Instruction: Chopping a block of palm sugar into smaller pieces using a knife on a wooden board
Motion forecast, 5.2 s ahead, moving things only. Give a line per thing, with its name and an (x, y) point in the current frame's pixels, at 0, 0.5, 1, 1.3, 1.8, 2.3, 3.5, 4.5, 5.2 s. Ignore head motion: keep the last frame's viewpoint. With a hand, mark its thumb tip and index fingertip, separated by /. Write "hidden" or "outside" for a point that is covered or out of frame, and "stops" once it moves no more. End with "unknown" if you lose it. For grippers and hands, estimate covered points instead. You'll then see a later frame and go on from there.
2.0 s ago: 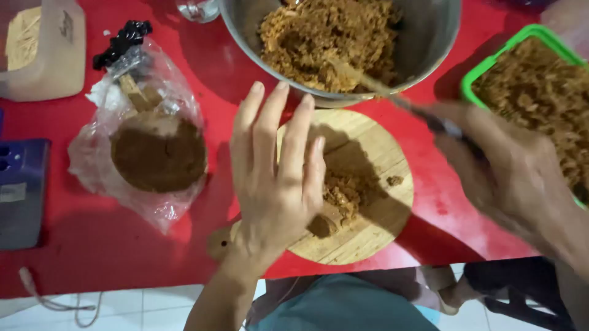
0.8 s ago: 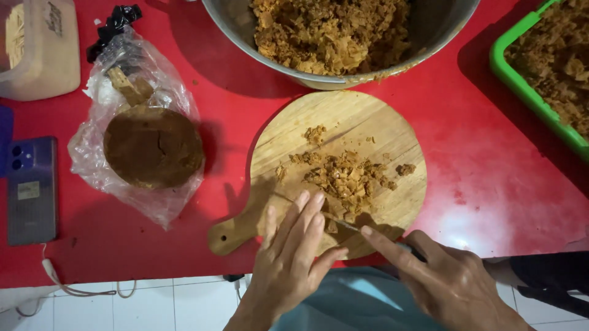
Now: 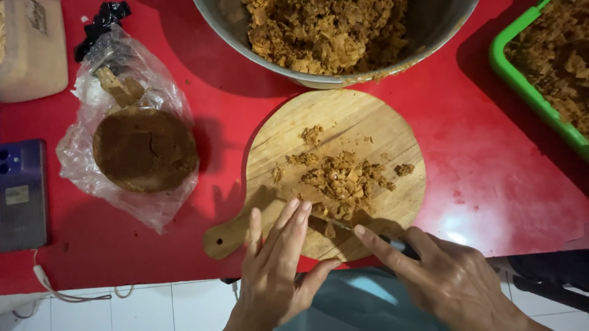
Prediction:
black-handled knife: (353, 229) (356, 224) (355, 216) (357, 234) (351, 213) (353, 230) (359, 233) (354, 221) (360, 236)
left hand: (341, 258)/(303, 219) (341, 251)/(305, 212) (339, 245)/(309, 202) (340, 260)/(305, 238) (337, 241)/(309, 201) (335, 262)/(302, 235) (332, 259)/(303, 243) (333, 244)/(301, 219) (333, 272)/(299, 247)
right hand: (426, 259)/(364, 231) (407, 250)/(367, 224) (401, 243)/(366, 218) (422, 246)/(370, 232) (395, 237)/(360, 214) (399, 248)/(365, 230) (407, 252)/(372, 227) (393, 241)/(365, 221) (409, 249)/(371, 232)

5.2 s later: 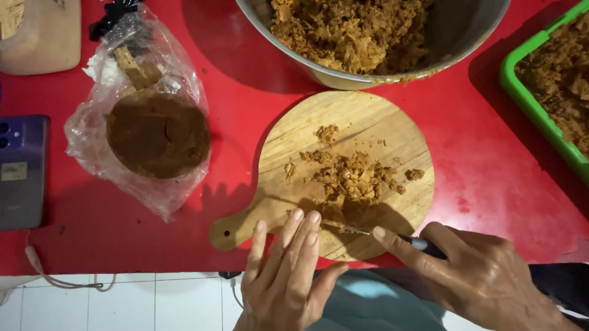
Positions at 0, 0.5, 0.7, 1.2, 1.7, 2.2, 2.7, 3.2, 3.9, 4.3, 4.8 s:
black-handled knife: (370, 234) (371, 237) (369, 233) (364, 222) (368, 219) (364, 229) (369, 221) (370, 235) (361, 214) (369, 225) (366, 228)
left hand: (348, 265)/(318, 238) (345, 267)/(317, 243) (343, 262)/(316, 236) (343, 249)/(314, 216) (345, 250)/(319, 209) (347, 253)/(319, 212) (347, 250)/(324, 206) (345, 272)/(321, 241) (347, 244)/(315, 204) (345, 262)/(317, 222) (345, 265)/(316, 229)
right hand: (417, 249)/(383, 230) (419, 257)/(385, 232) (414, 255)/(382, 231) (413, 243)/(378, 222) (413, 241)/(381, 218) (399, 254)/(374, 229) (409, 244)/(379, 221) (412, 254)/(385, 235) (404, 235)/(372, 216) (421, 240)/(380, 222) (418, 241)/(379, 226)

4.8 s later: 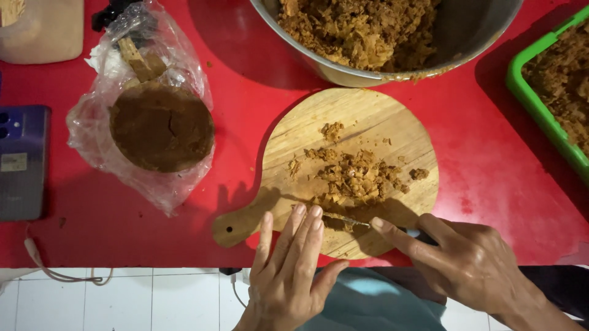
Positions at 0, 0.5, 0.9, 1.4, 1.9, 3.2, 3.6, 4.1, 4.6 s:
black-handled knife: (369, 225) (361, 210) (372, 226) (365, 221) (370, 229) (372, 237) (373, 237) (371, 236) (364, 221)
left hand: (348, 262)/(320, 225) (344, 239)/(314, 202) (351, 260)/(322, 219) (346, 248)/(320, 201) (356, 262)/(326, 215) (351, 265)/(326, 223) (352, 263)/(325, 221) (351, 260)/(325, 219) (352, 244)/(327, 195)
right hand: (421, 239)/(382, 224) (388, 236)/(373, 210) (413, 244)/(384, 224) (396, 245)/(375, 222) (405, 251)/(381, 228) (401, 257)/(382, 234) (407, 257)/(384, 234) (404, 256)/(380, 233) (393, 251)/(374, 224)

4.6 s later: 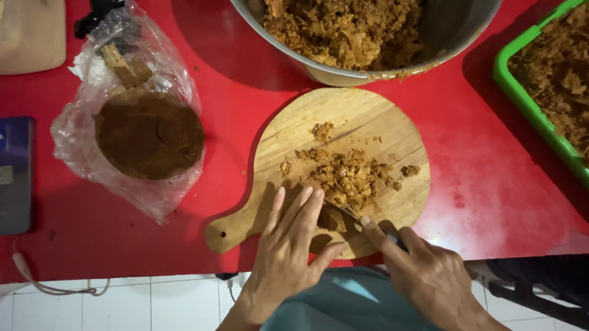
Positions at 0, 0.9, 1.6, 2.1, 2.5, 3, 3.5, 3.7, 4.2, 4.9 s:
black-handled knife: (360, 220) (358, 222) (358, 226) (355, 219) (359, 226) (354, 222) (368, 208) (364, 215) (351, 211) (358, 220)
left hand: (348, 244)/(320, 196) (349, 248)/(322, 197) (345, 255)/(319, 208) (347, 242)/(318, 190) (350, 256)/(323, 205) (350, 239)/(320, 190) (349, 227)/(329, 209) (328, 237)/(308, 209) (332, 237)/(311, 211) (337, 250)/(317, 238)
right hand: (390, 249)/(369, 222) (388, 248)/(366, 224) (386, 251)/(369, 229) (385, 248)/(363, 218) (391, 255)/(370, 229) (382, 255)/(363, 221) (394, 242)/(385, 212) (389, 247)/(380, 215) (384, 250)/(362, 211) (400, 240)/(370, 218)

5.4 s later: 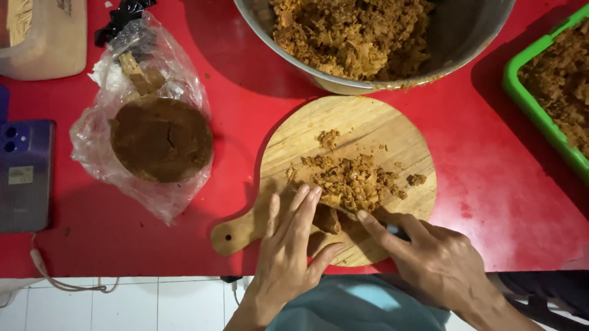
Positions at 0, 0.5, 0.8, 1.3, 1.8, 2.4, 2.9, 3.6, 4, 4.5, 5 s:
black-handled knife: (356, 215) (363, 238) (360, 231) (361, 220) (358, 226) (355, 213) (360, 237) (363, 229) (359, 229) (356, 214) (364, 234)
left hand: (343, 244)/(314, 197) (348, 269)/(314, 229) (340, 256)/(306, 219) (350, 251)/(316, 204) (338, 256)/(308, 212) (340, 243)/(313, 195) (338, 269)/(306, 231) (349, 263)/(313, 219) (339, 260)/(309, 214) (344, 245)/(312, 194) (340, 279)/(311, 235)
right hand: (401, 244)/(368, 218) (412, 255)/(379, 235) (415, 253)/(371, 232) (404, 242)/(371, 220) (396, 246)/(367, 228) (397, 245)/(365, 215) (402, 257)/(370, 236) (405, 245)/(374, 228) (397, 248)/(368, 230) (394, 243)/(366, 215) (431, 243)/(372, 231)

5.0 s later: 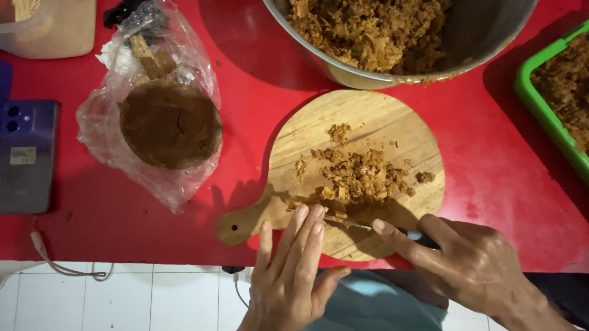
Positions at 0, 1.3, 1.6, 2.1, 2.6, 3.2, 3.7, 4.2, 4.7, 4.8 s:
black-handled knife: (371, 228) (362, 209) (362, 207) (371, 208) (370, 223) (371, 229) (368, 220) (363, 211) (365, 225) (364, 225)
left hand: (349, 271)/(321, 226) (346, 239)/(313, 197) (355, 226)/(328, 204) (359, 227)/(335, 207) (354, 235)/(328, 214) (349, 236)/(324, 219) (354, 236)/(319, 200) (355, 236)/(326, 186) (349, 241)/(325, 199) (351, 239)/(325, 196)
right hand: (437, 240)/(380, 226) (399, 229)/(374, 212) (401, 231)/(371, 207) (408, 238)/(385, 211) (409, 244)/(380, 222) (413, 248)/(381, 230) (402, 241)/(375, 220) (407, 240)/(376, 214) (398, 247)/(374, 226) (389, 248)/(374, 227)

